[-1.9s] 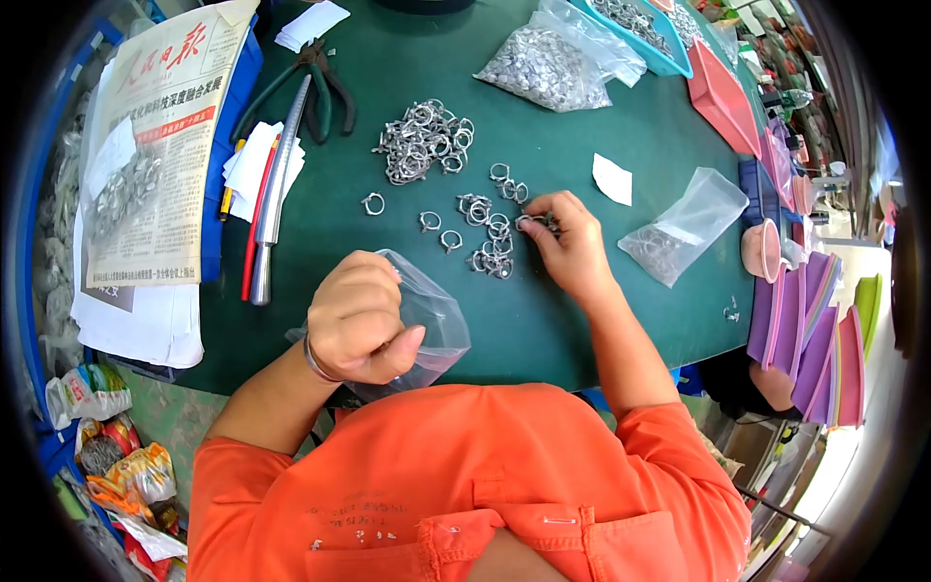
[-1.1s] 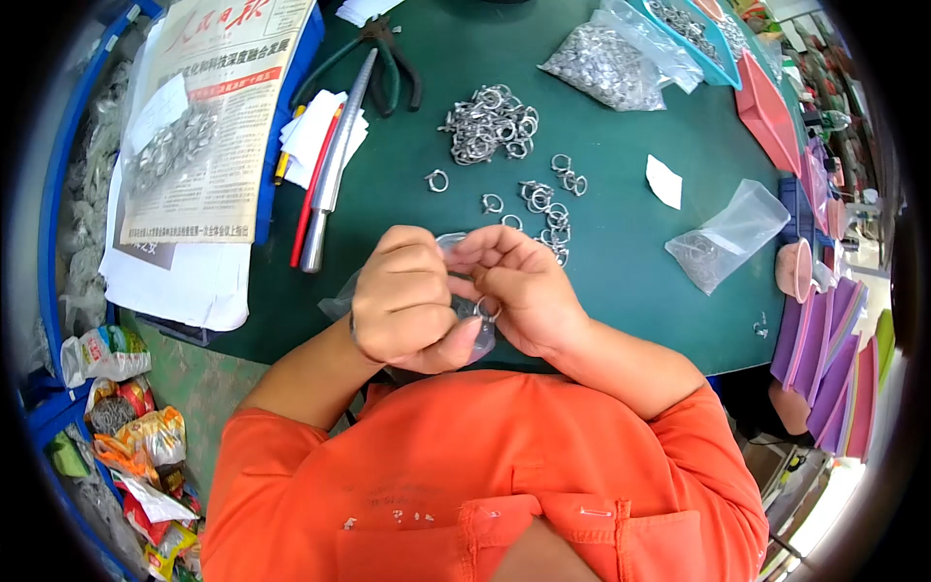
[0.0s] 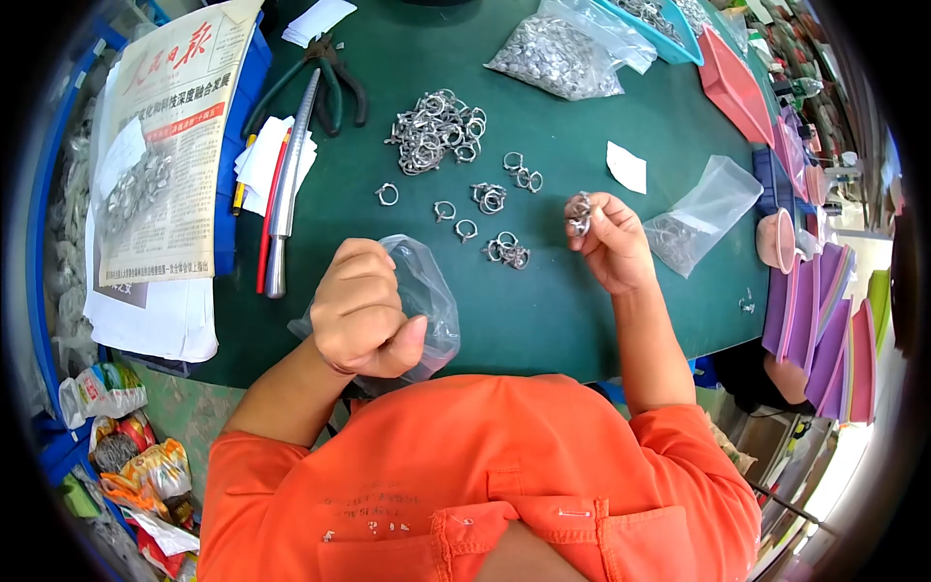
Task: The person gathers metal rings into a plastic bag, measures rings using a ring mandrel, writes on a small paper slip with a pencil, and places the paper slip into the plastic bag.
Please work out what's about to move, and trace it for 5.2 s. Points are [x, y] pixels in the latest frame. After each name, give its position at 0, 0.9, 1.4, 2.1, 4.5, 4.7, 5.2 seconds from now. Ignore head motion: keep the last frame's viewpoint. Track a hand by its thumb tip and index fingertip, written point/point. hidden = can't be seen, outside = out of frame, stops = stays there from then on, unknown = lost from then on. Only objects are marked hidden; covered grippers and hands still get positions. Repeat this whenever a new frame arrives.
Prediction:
bunch of metal rings: [580, 215] [532, 253] [591, 232] [555, 268] hidden hidden hidden
bunch of metal rings: [522, 172] [522, 172] [522, 172] [522, 172] [527, 180] [528, 182] [504, 215]
right hand: [593, 208]/[581, 206] [527, 258]/[546, 253] [602, 217]/[605, 222] [546, 276]/[543, 263] [515, 192]/[531, 159] [511, 195]/[532, 161] [466, 234]/[480, 181]

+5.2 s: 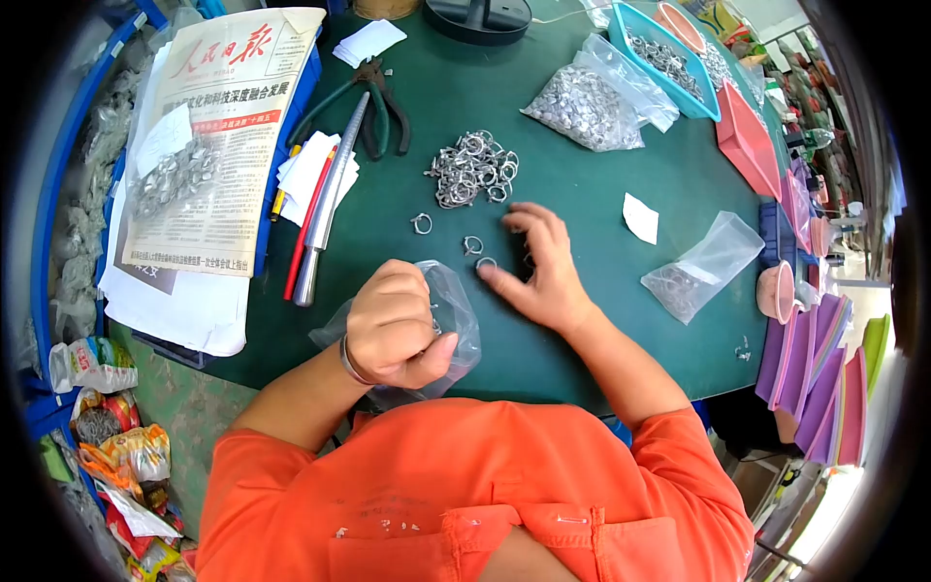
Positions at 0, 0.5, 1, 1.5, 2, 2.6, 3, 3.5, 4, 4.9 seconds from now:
pile of metal rings: [471, 169] [471, 169] [471, 169] [471, 164] [493, 166] stops
bunch of metal rings: hidden hidden hidden hidden [544, 234] [568, 253] [586, 268] [619, 271] [593, 275] [568, 262]
right hand: [492, 269]/[510, 222] [443, 267]/[420, 241] [523, 202]/[510, 221] [456, 208]/[446, 185] [543, 257]/[546, 239] [597, 266]/[598, 254] [594, 273]/[591, 258] [627, 258]/[615, 248] [580, 270]/[588, 267] [551, 263]/[560, 231]

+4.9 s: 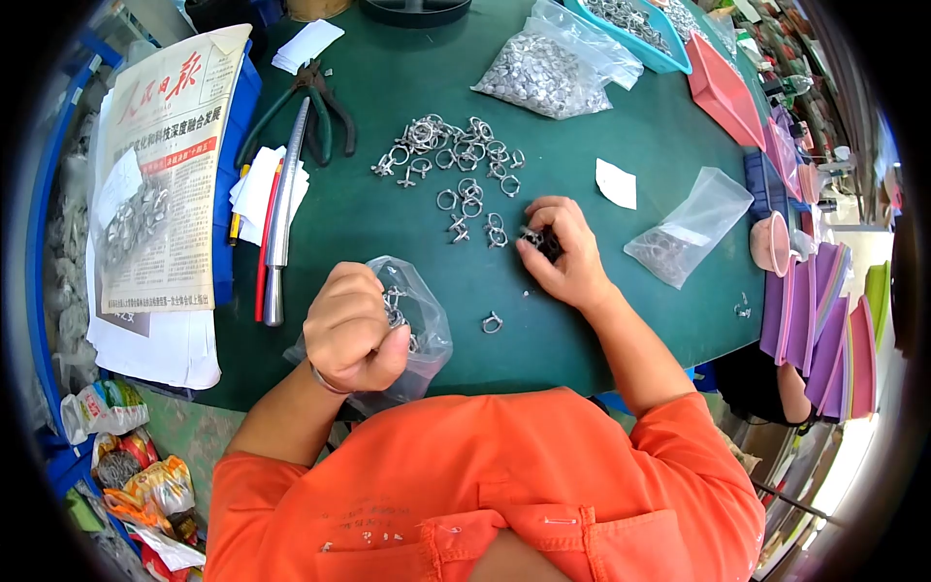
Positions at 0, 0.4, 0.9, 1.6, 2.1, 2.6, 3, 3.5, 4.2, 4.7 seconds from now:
clear plastic bag: [409, 326] [404, 328] [402, 329] [399, 330] [399, 330] [378, 346] [378, 348] [386, 333] stops
bunch of metal rings: [540, 242] [499, 257] [466, 245] [461, 274] [484, 242] [383, 301] hidden hidden hidden hidden
left hand: [409, 324]/[380, 339] [411, 321]/[379, 338] [406, 323]/[379, 340] [409, 325]/[375, 343] [411, 322]/[381, 341] [402, 335]/[380, 351] [394, 331]/[366, 349] [389, 330]/[364, 344] [389, 325]/[366, 342] [395, 318]/[364, 342]
right hand: [521, 244]/[526, 210] [483, 283]/[477, 232] [455, 275]/[457, 221] [444, 301]/[444, 251] [469, 205]/[467, 198] [392, 330]/[386, 312] [378, 315]/[378, 300] [488, 210]/[489, 197] [495, 175]/[515, 149] [460, 228]/[471, 209]

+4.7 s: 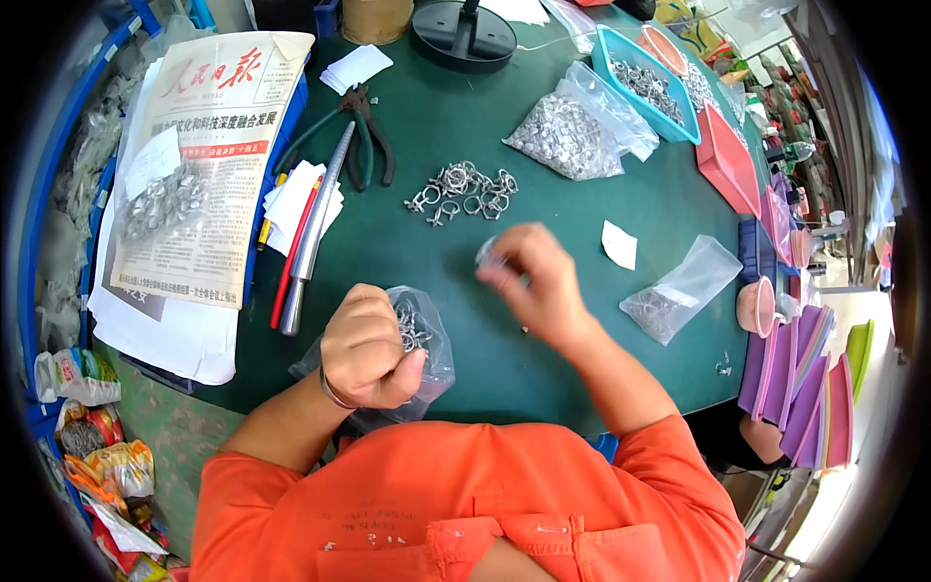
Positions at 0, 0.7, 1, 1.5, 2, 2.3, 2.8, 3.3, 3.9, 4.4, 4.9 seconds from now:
clear plastic bag: [413, 352] [415, 353] [418, 352] [417, 352] [418, 351] [416, 353] [411, 353] [409, 353] [407, 354] [394, 363] [392, 362]
bunch of metal rings: hidden [505, 265] [519, 266] [530, 268] [510, 269] [524, 258] [489, 269] [507, 235] [523, 252] hidden hidden
right hand: [484, 272]/[497, 257] [509, 276]/[504, 257] [554, 267]/[549, 248] [547, 277]/[551, 265] [521, 287]/[509, 267] [506, 278]/[507, 234] [466, 278]/[464, 251] [488, 234]/[497, 217] [494, 239]/[507, 240] [418, 280]/[412, 274] [418, 295]/[411, 273]

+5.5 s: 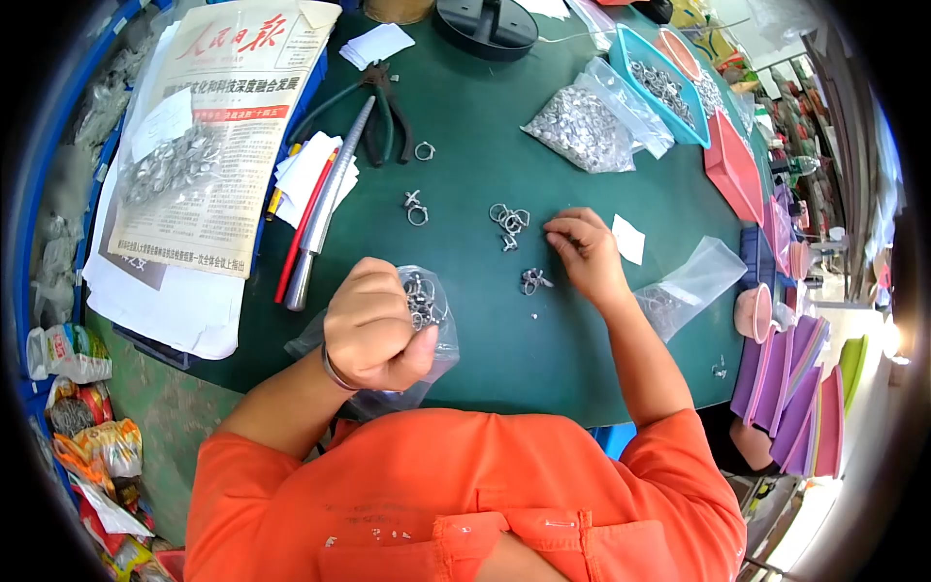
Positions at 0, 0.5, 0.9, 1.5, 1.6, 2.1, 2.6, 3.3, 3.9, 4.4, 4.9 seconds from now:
clear plastic bag: [419, 330] [417, 330] [416, 328] [418, 328] [418, 329] [419, 328] [419, 328] [399, 347] [371, 348] [379, 340] [423, 302]
pile of metal rings: [509, 224] [509, 224] [509, 224] [527, 229] [531, 229] [550, 255] [557, 252] hidden hidden hidden hidden
left hand: [434, 323]/[394, 346] [435, 316]/[399, 340] [427, 319]/[400, 335] [427, 319]/[400, 336] [429, 319]/[400, 336] [429, 319]/[399, 336] [436, 314]/[397, 338] [418, 318]/[394, 338] [350, 411]/[331, 415] [381, 387]/[350, 403] [395, 370]/[375, 342]
right hand: [548, 242]/[546, 230] [539, 296]/[536, 268] [525, 284]/[526, 248] [526, 237]/[529, 218] [532, 237]/[533, 220] [550, 258]/[547, 240] [553, 217]/[548, 214] [435, 333]/[417, 243] [413, 352]/[418, 320] [337, 187]/[325, 187] [310, 174]/[311, 173]

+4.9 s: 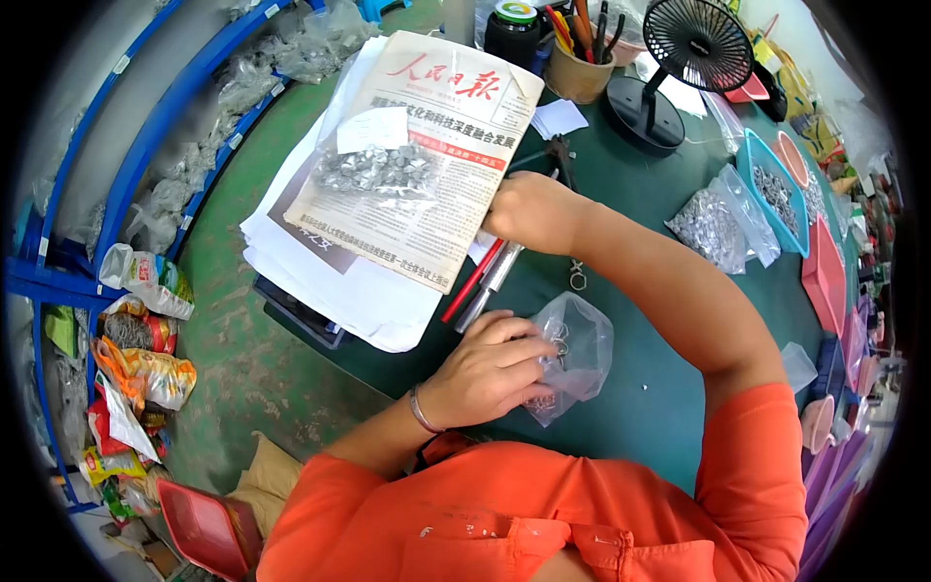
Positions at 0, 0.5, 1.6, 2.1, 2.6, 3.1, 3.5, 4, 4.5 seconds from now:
clear plastic bag: [567, 354] [536, 359] [537, 356] [533, 356] [531, 357] [526, 343] stops
red pencil: [474, 279] [487, 250] [569, 239] [512, 227] [531, 225] [662, 381] [646, 408] [670, 413] [678, 399]
small white paper slip: hidden hidden hidden [495, 226] [504, 223] [640, 369] [637, 371] [628, 354] [620, 356]
left hand: [541, 401]/[537, 374] [521, 390]/[499, 377] [535, 370]/[514, 369] [528, 373]/[510, 375] [523, 374]/[504, 374] [595, 451]/[608, 443] [595, 418]/[621, 383] [592, 420]/[616, 377] [585, 427]/[604, 377]
right hand: [501, 222]/[501, 221] [514, 209]/[506, 204] [548, 220]/[563, 199] [508, 231]/[508, 195] [527, 203]/[531, 187] [660, 357]/[668, 350] [647, 390]/[666, 386] [661, 381]/[669, 364] [648, 366]/[656, 377]

